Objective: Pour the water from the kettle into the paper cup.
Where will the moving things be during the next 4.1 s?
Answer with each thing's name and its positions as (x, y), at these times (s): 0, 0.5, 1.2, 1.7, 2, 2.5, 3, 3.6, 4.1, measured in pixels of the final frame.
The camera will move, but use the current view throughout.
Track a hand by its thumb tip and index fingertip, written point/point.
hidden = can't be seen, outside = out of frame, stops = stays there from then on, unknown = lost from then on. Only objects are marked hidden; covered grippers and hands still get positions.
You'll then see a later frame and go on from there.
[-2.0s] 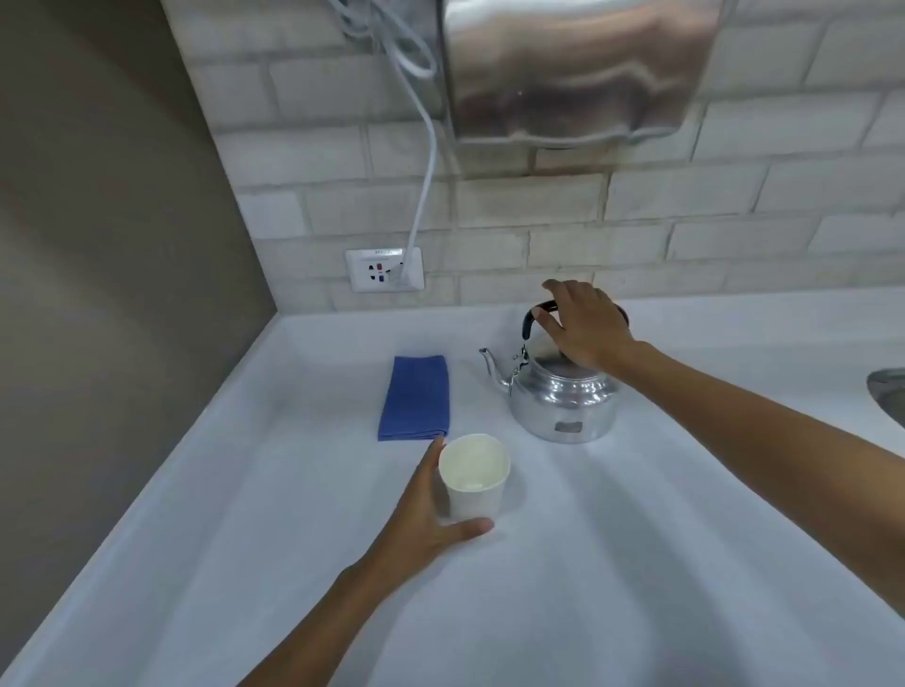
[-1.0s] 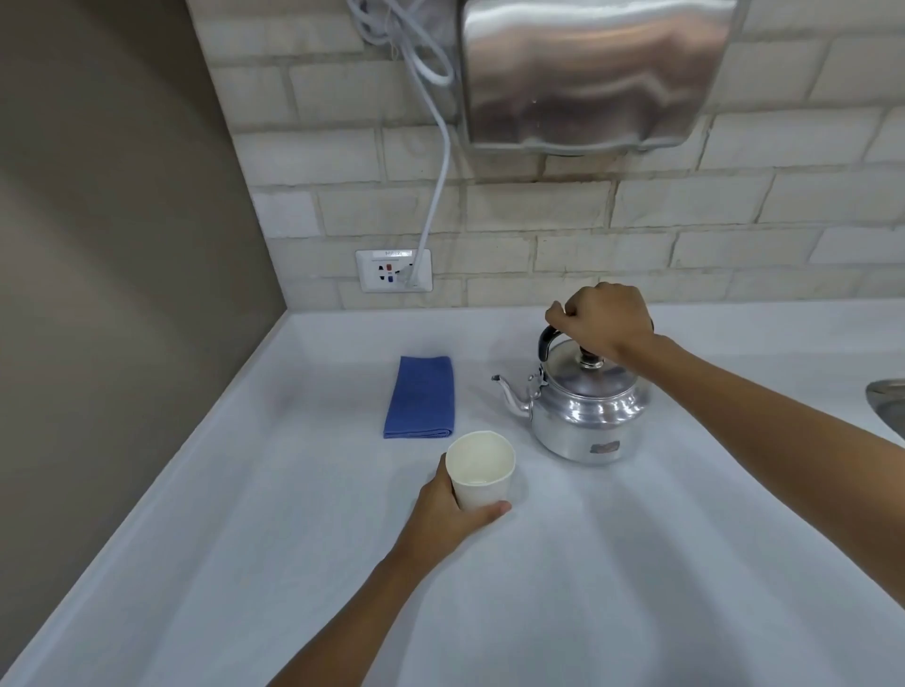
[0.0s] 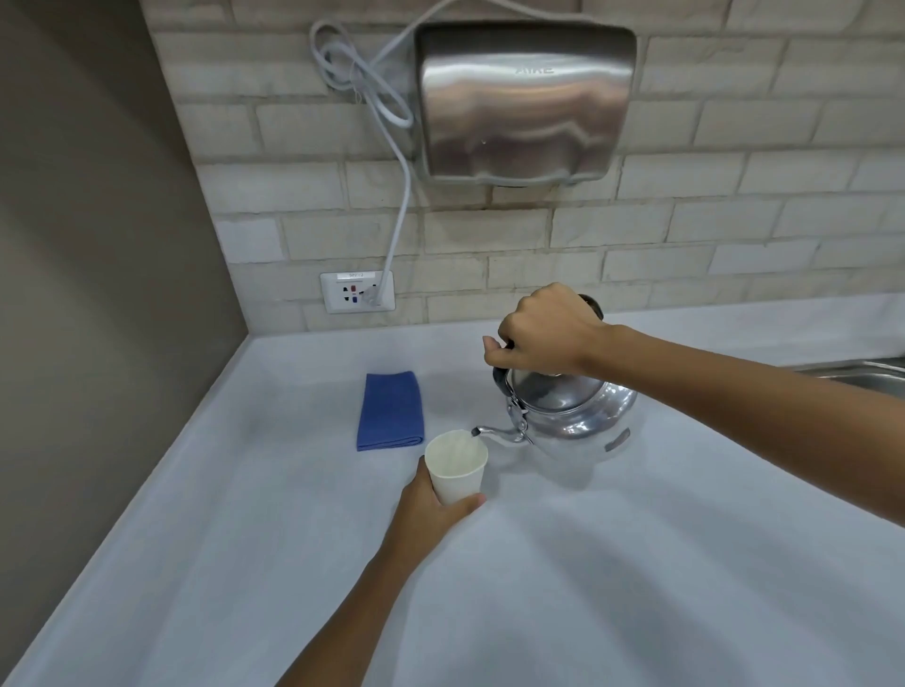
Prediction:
silver metal kettle with black handle: (575, 409) (582, 399) (587, 395) (587, 390) (587, 387) (593, 386) stops
right hand: (493, 332)/(540, 337) (493, 333)/(539, 330) (490, 325)/(538, 322) (487, 321)/(537, 319) (485, 320)/(534, 317) (489, 318)/(538, 313) stops

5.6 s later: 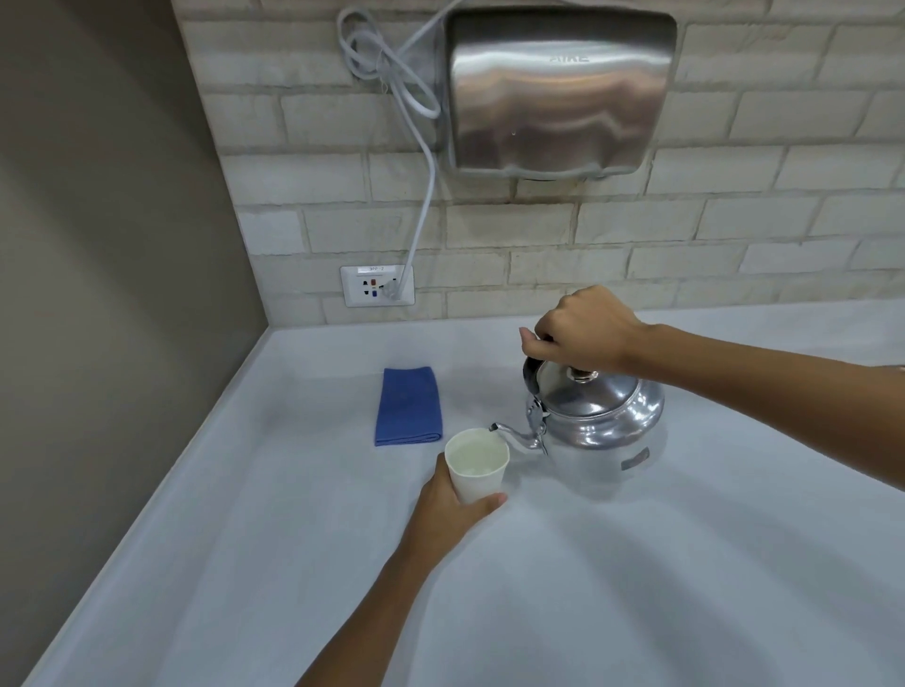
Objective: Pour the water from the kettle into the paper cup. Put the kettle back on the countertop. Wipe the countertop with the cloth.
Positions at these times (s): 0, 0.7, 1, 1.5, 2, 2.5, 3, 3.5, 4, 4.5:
silver metal kettle with black handle: (598, 422) (561, 390) (555, 390) stops
folded blue cloth: (409, 407) (409, 407) (409, 407) (409, 407) (409, 407) (411, 407) (412, 464) (413, 475) (392, 530) (364, 579)
left hand: (508, 497)/(466, 448) (511, 496)/(469, 449) (509, 496)/(468, 450) (451, 532)/(419, 461) (415, 421)/(406, 402) (428, 387)/(413, 369) (437, 459)/(454, 431) (434, 459)/(436, 424) (416, 503)/(405, 463) (396, 545)/(377, 499)
right hand: (527, 327)/(576, 337) (540, 298)/(570, 318) (532, 301)/(559, 320) (547, 341)/(543, 324) (536, 480)/(551, 440) (535, 479)/(553, 435) (535, 480)/(551, 438) stops

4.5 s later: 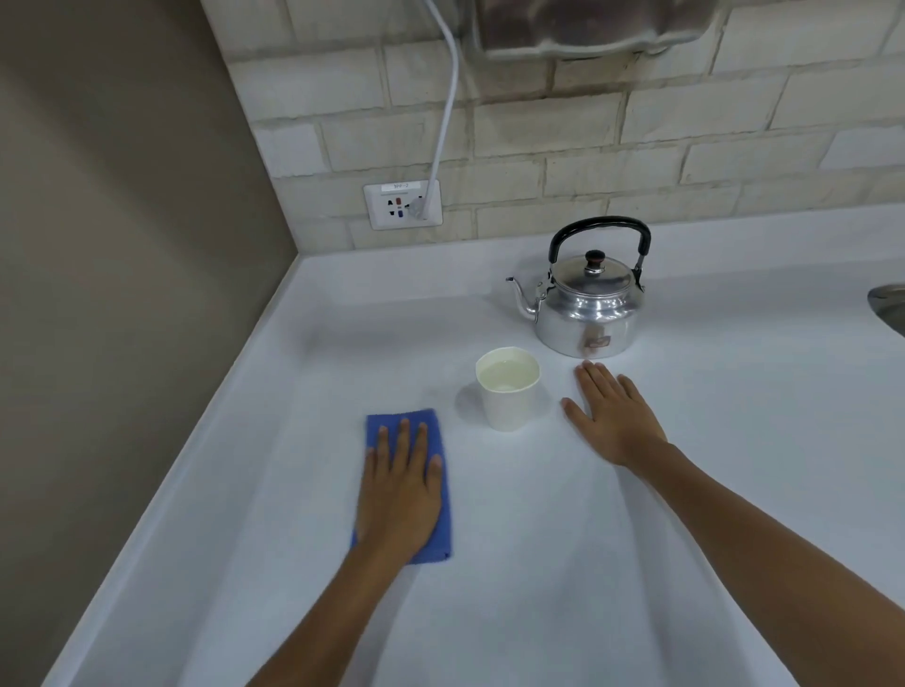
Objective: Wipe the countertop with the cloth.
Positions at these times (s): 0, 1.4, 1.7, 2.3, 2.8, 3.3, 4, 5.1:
folded blue cloth: (403, 484) (544, 515) (633, 491) (709, 423) (568, 398) (686, 407) (662, 476) (544, 537)
left hand: (431, 455)/(411, 415) (437, 445)/(412, 411) (437, 447)/(410, 412) (439, 445)/(414, 410) (441, 444)/(415, 409) (442, 447)/(415, 411) (439, 446)/(414, 411) (586, 511)/(539, 461)
right hand: (568, 400)/(583, 364) (487, 521)/(504, 477) (593, 474)/(598, 428) (672, 401)/(692, 369) (534, 393)/(522, 360) (654, 396)/(650, 359) (622, 455)/(619, 419) (575, 423)/(581, 387)

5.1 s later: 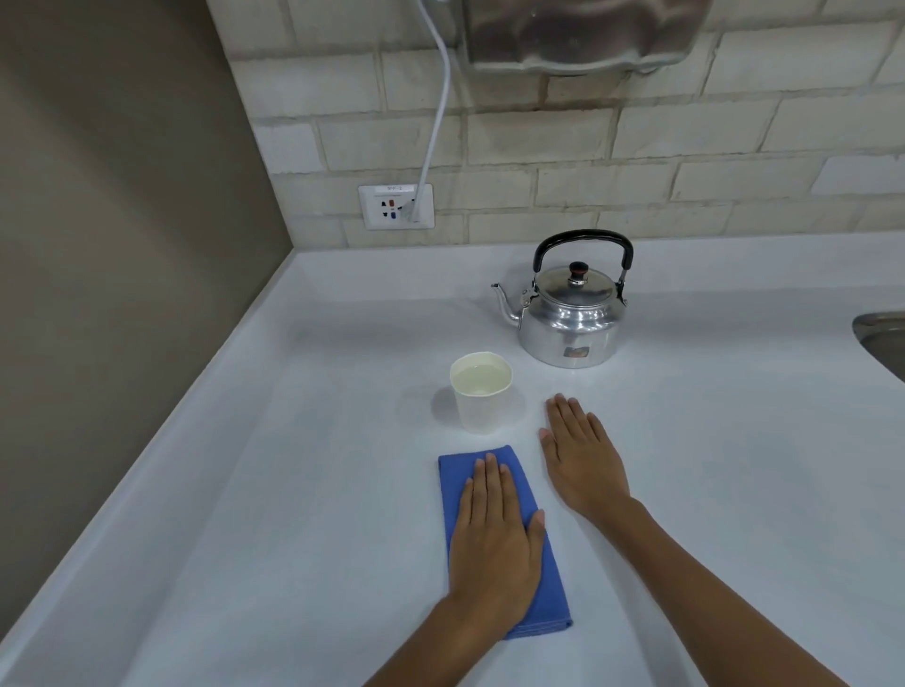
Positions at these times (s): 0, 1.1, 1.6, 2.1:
folded blue cloth: (499, 538) (400, 411) (412, 356) (440, 332)
left hand: (545, 516)/(505, 465) (424, 390)/(409, 358) (432, 340)/(423, 317) (461, 318)/(457, 297)

